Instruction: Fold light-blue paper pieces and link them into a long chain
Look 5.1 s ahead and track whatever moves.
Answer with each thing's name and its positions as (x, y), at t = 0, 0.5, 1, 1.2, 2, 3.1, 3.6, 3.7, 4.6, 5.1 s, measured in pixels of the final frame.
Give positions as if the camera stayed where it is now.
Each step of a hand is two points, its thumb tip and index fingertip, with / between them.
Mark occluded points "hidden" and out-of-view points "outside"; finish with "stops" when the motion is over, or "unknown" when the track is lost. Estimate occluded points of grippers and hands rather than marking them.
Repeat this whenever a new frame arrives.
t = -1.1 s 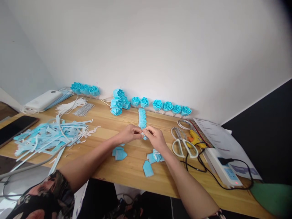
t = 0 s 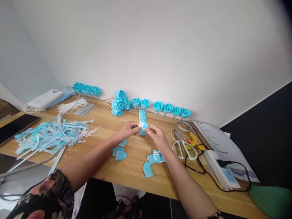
light-blue paper petal with white tape: (143, 125) (142, 126) (142, 128) (142, 128) (143, 129) (145, 131) (144, 132) (144, 132) (143, 133) (144, 127)
left hand: (143, 128)/(139, 132) (143, 130)/(141, 132) (143, 132)/(141, 133) (142, 132)/(140, 134) (143, 134)/(141, 134) (143, 134)/(140, 136) (143, 132)/(139, 134) (143, 132)/(140, 134) (143, 131)/(139, 132) (143, 128)/(140, 130)
right hand: (146, 128)/(146, 133) (146, 129)/(145, 134) (144, 132)/(146, 137) (145, 132)/(146, 137) (144, 133)/(147, 138) (143, 135)/(144, 137) (147, 131)/(144, 134) stops

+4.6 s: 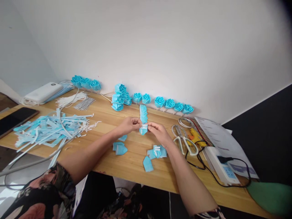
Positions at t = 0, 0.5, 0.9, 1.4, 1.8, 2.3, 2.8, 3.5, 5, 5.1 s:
light-blue paper petal with white tape: (144, 128) (145, 122) (143, 124) (143, 124) (143, 123) (143, 123) (146, 119) (144, 124) (148, 117) (149, 117)
left hand: (144, 126)/(140, 127) (144, 124)/(141, 125) (145, 128)/(142, 130) (143, 127)/(141, 129) (142, 125)/(140, 127) (142, 126)/(142, 128) (142, 120)/(140, 120) (143, 126)/(143, 125) (91, 116)/(87, 120) (89, 115)/(87, 117)
right hand: (147, 126)/(144, 127) (148, 124)/(148, 128) (146, 125)/(146, 130) (146, 127)/(145, 132) (146, 127)/(146, 131) (147, 127)/(145, 131) (149, 123)/(149, 126) (147, 126)/(146, 128) (151, 122)/(151, 125) (151, 122)/(150, 126)

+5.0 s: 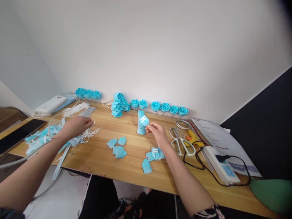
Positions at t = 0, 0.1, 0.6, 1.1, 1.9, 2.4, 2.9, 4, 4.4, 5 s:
light-blue paper petal with white tape: (144, 120) (144, 121) (143, 121) (143, 126) stops
left hand: (93, 122)/(89, 127) (91, 122)/(90, 124) (141, 120)/(141, 122) (144, 124)/(141, 126) (142, 126)/(142, 126) (142, 127)/(142, 126) (142, 127)/(143, 128) (139, 122)/(141, 124) (143, 126)/(140, 128) (140, 124)/(139, 129)

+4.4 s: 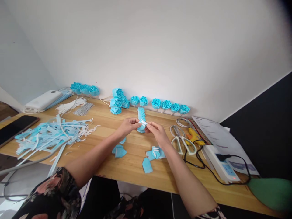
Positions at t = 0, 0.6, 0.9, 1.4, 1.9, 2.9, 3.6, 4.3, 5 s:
left hand: (144, 125)/(141, 126) (141, 122)/(139, 127) (141, 122)/(139, 127) (142, 125)/(143, 125) (143, 125)/(143, 125) (141, 125)/(142, 126) (87, 117)/(89, 115) (140, 123)/(136, 126) (141, 123)/(141, 125)

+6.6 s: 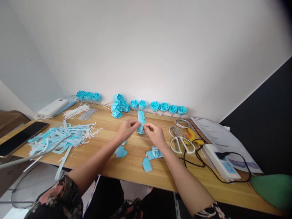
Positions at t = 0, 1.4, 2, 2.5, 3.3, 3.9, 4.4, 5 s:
left hand: (139, 123)/(140, 126) (137, 125)/(136, 127) (139, 128)/(140, 128) (137, 128)/(139, 129) (137, 126)/(136, 128) (140, 128)/(139, 130) (139, 128)/(139, 129) (135, 123)/(135, 127)
right hand: (144, 127)/(142, 128) (142, 129)/(141, 131) (142, 129)/(141, 131) (142, 129)/(140, 131) (145, 126)/(143, 123) (141, 129)/(140, 129) (143, 128)/(141, 130) (151, 122)/(148, 123)

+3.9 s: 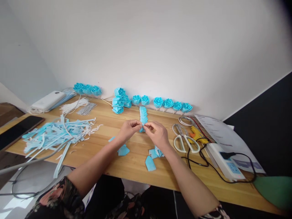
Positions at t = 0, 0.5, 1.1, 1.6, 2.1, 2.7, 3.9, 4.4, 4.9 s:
light-blue paper petal with white tape: (143, 127) (143, 127) (141, 124) hidden hidden (139, 122) (156, 114) (158, 118) (154, 121)
small white tape backing strip: hidden hidden (152, 119) (108, 112) hidden hidden hidden hidden hidden
left hand: (144, 126)/(143, 127) (143, 126)/(143, 127) (139, 121)/(138, 124) (137, 118)/(136, 121) unknown
right hand: (145, 127)/(144, 127) (147, 126)/(145, 128) (156, 120)/(152, 121) (113, 111)/(109, 112) (104, 110)/(97, 105) (144, 122)/(142, 123) (159, 115)/(159, 115) (162, 118)/(160, 118) (158, 122)/(157, 121)

